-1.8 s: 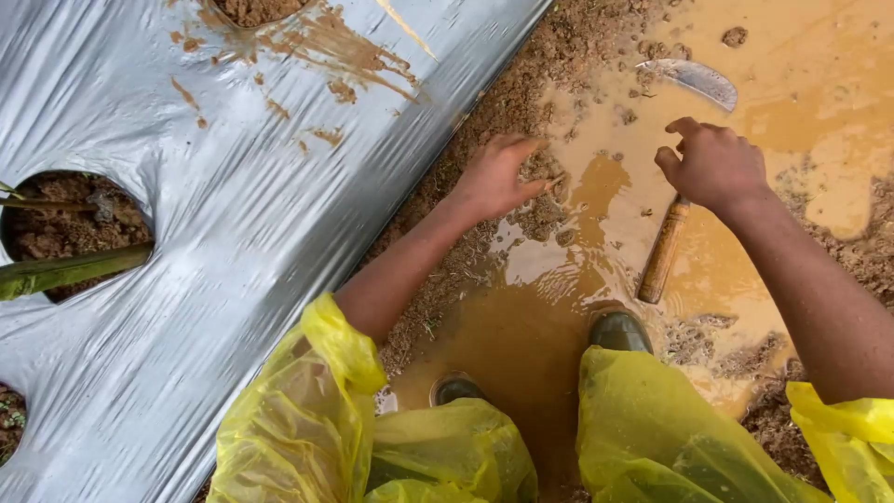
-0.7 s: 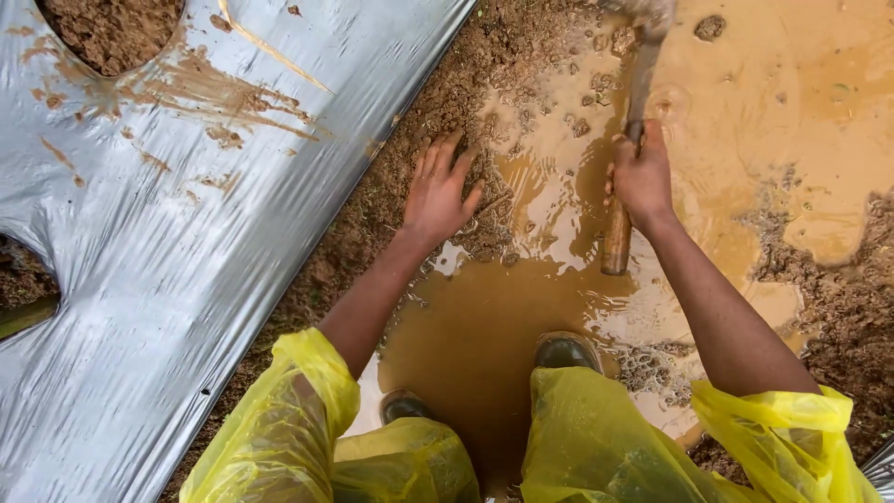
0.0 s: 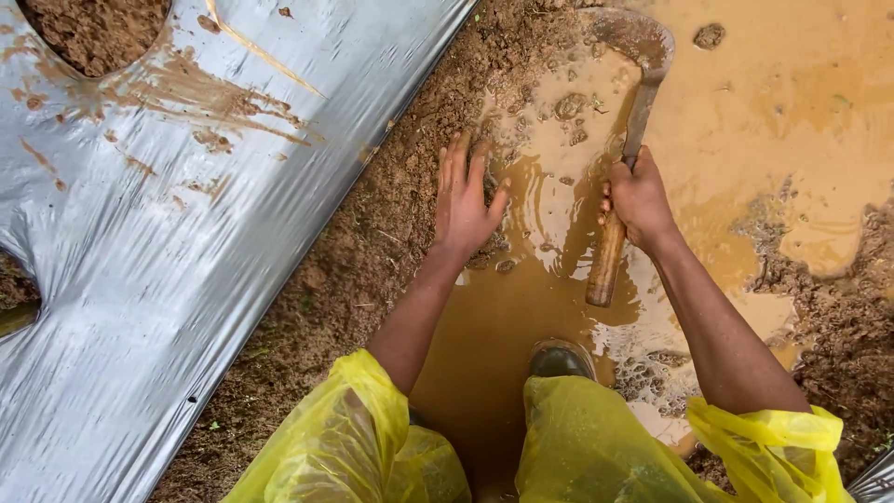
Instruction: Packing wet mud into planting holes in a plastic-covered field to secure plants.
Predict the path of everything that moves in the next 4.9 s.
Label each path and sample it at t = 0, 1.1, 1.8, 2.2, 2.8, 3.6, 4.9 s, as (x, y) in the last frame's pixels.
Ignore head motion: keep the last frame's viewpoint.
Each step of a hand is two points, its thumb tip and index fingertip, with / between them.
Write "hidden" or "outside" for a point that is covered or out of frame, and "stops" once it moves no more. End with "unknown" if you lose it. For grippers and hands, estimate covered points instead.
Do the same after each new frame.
sickle with wooden handle: (636, 137) (625, 160) (642, 173) (607, 176) (596, 176) (565, 212) (550, 222)
clump of wet mud: hidden hidden hidden hidden hidden (479, 176) (447, 195)
left hand: (504, 180)/(489, 142) (464, 176)/(449, 148) (467, 182)/(443, 149) (469, 191)/(443, 153) (470, 191)/(442, 151) (447, 192)/(412, 162) (435, 221)/(397, 189)
right hand: (617, 162)/(613, 160) (615, 196)/(615, 196) (625, 218)/(630, 214) (587, 212)/(587, 211) (583, 210)/(581, 206) (565, 242)/(563, 240) (556, 251)/(559, 247)

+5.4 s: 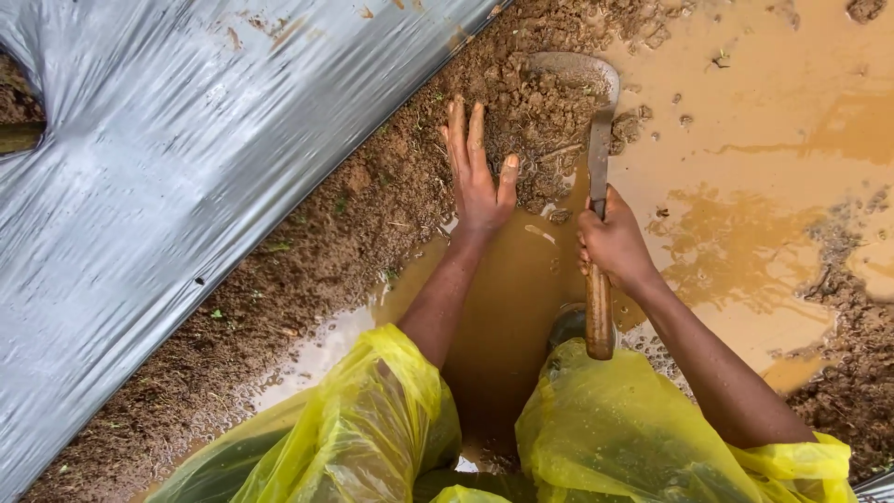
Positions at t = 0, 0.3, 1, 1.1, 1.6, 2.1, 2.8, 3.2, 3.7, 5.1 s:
sickle with wooden handle: (598, 182) (650, 158) (669, 144) (693, 141) (624, 187) (584, 187) (621, 200) (728, 137) (698, 162) (739, 181)
clump of wet mud: (542, 112) (536, 114) (536, 114) (536, 114) (528, 133) (519, 133) (536, 135) (565, 126) stops
left hand: (512, 155)/(478, 106) (512, 154)/(478, 107) (491, 152)/(458, 115) (491, 154)/(456, 117) (479, 159)/(452, 119) (477, 165)/(447, 123) (507, 160)/(475, 120) (531, 156)/(520, 117) (514, 147)/(491, 107) (571, 169)/(560, 159)
right hand: (586, 215)/(582, 210) (644, 201)/(641, 197) (649, 190)/(652, 186) (648, 168)/(659, 160) (628, 222)/(624, 223) (583, 224)/(593, 186) (616, 233)/(614, 234) (682, 160)/(689, 151) (677, 196)/(677, 194) (712, 193)/(707, 197)

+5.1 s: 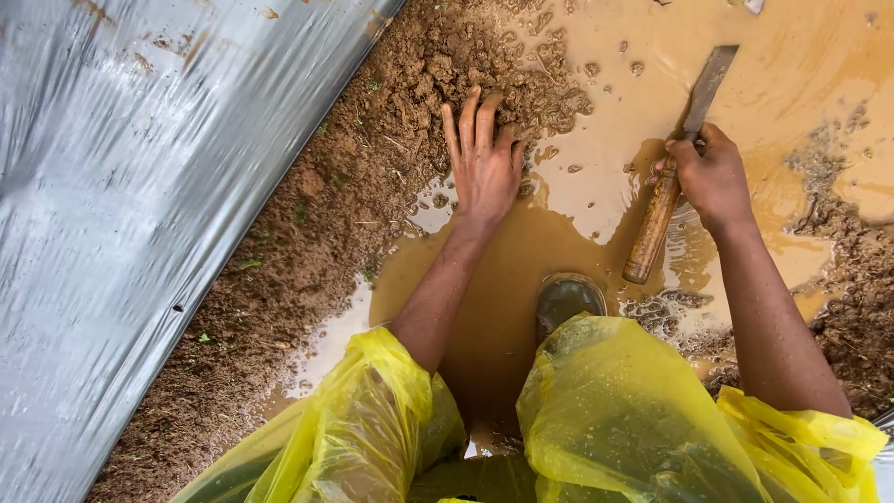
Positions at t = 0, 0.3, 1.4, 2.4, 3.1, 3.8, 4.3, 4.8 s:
sickle with wooden handle: (693, 123) (674, 140) hidden hidden hidden hidden hidden hidden
clump of wet mud: (524, 98) (524, 98) (524, 98) (491, 77) (520, 94) outside outside outside
left hand: (528, 140)/(515, 131) (563, 155)/(551, 143) (484, 120)/(558, 83) (472, 78)/(463, 45) (494, 83)/(503, 54) outside outside outside
right hand: (675, 140)/(671, 146) (676, 139)/(685, 149) (588, 142)/(605, 99) (513, 71)/(501, 43) (533, 80)/(528, 49) outside outside outside

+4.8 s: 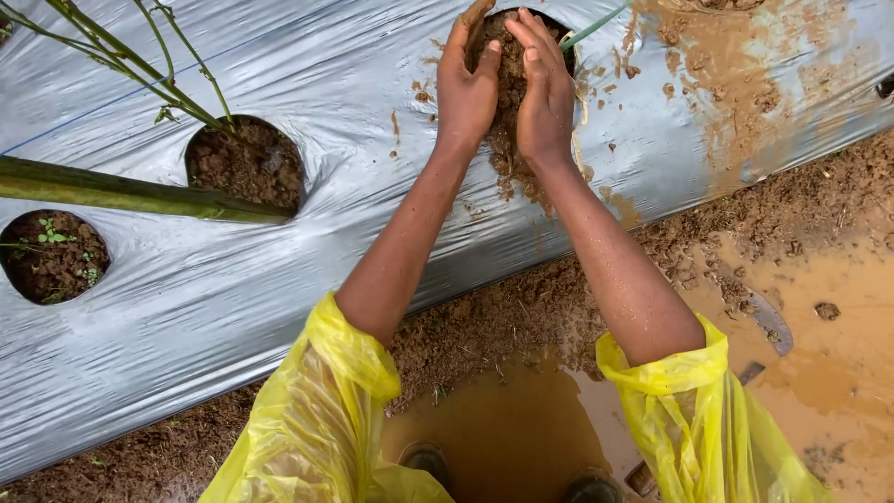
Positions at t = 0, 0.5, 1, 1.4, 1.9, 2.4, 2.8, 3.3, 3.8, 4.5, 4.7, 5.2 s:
clump of wet mud: (510, 77) (512, 81) (512, 59) (492, 64) (483, 58) (510, 42) (513, 36) (513, 47) (505, 59) (503, 38) (499, 45) (519, 37)
left hand: (495, 41)/outside (478, 95)/(467, 92) (466, 96)/(465, 89) (463, 92)/(455, 95) (454, 86)/(453, 82) (455, 91)/(448, 83) (454, 94)/(455, 86) (459, 97)/(457, 74) (464, 98)/(455, 94) stops
right hand: (532, 56)/(509, 22) (525, 138)/(536, 85) (486, 154)/(486, 80) (491, 114)/(492, 52) (499, 90)/(497, 25) (472, 123)/(469, 63) (464, 101)/(466, 51) (475, 128)/(458, 80) (504, 137)/(509, 86) (490, 66)/(487, 34) (460, 69)/(494, 10) (467, 80)/(477, 34)

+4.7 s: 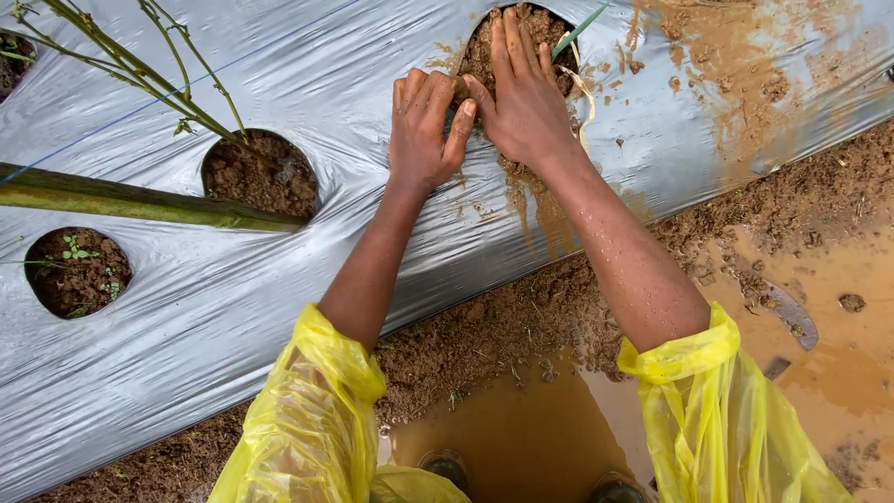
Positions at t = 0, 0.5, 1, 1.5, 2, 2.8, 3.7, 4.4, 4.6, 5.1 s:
clump of wet mud: (503, 53) (522, 44) (515, 56) (519, 66) (519, 66) (496, 60) (483, 63) (502, 48) (521, 44) (509, 66)
pale dry leaf strip: (590, 112) (590, 112) (590, 112) (601, 166) (584, 177) (559, 221) stops
left hand: (469, 103)/(462, 103) (471, 104)/(462, 102) (477, 95)/(476, 67) (484, 97)/(475, 75) (482, 98)/(473, 80) (466, 91)/(463, 73) (469, 86)/(463, 47) (465, 90)/(457, 50) (457, 88)/(454, 50) (459, 91)/(458, 64)
right hand: (465, 78)/(497, 19) (472, 89)/(481, 44) (509, 108)/(514, 74) (588, 92)/(575, 80) (568, 145)/(549, 146) (496, 93)/(483, 39) (495, 49)/outside (479, 48)/outside (469, 74)/(470, 30) (519, 125)/(520, 84)

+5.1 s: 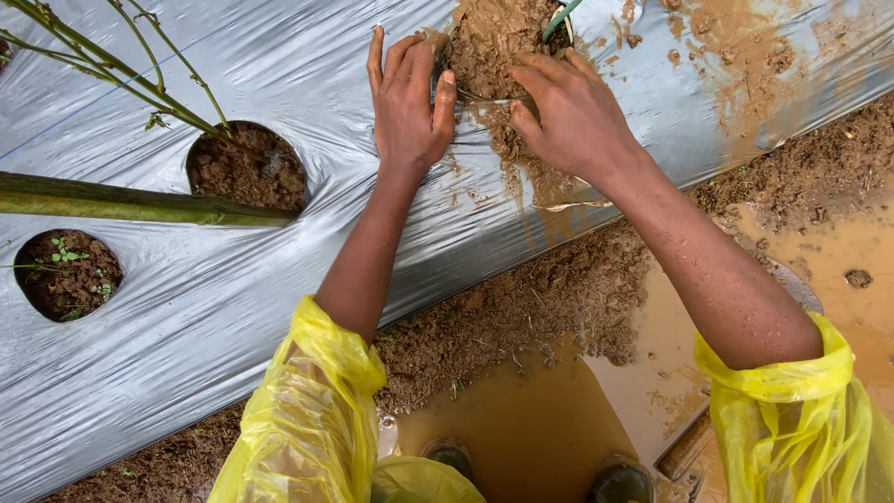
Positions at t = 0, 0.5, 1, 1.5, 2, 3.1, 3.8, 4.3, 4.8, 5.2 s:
sickle with wooden handle: (754, 363) (754, 363) (754, 363) (754, 363) (809, 390) (791, 301) (772, 408) outside outside outside
clump of wet mud: (500, 45) (505, 68) (505, 68) (505, 68) (505, 68) hidden hidden hidden hidden hidden
pale dry leaf strip: (573, 205) (581, 209) (587, 212) (565, 282) (565, 282) (565, 282) (565, 282) (565, 282) (565, 282) hidden
left hand: (446, 73)/(445, 44) (451, 73)/(450, 50) (463, 84)/(457, 61) (579, 169)/(586, 134) (585, 336)/(602, 307) (605, 321)/(624, 296) (477, 445)/(488, 425) outside outside outside
right hand: (512, 107)/(512, 64) (503, 169)/(488, 115) (589, 187)/(576, 130) (664, 283)/(651, 237) (744, 364)/(778, 362) (739, 334)/(735, 336) (719, 469)/(725, 451) outside outside outside

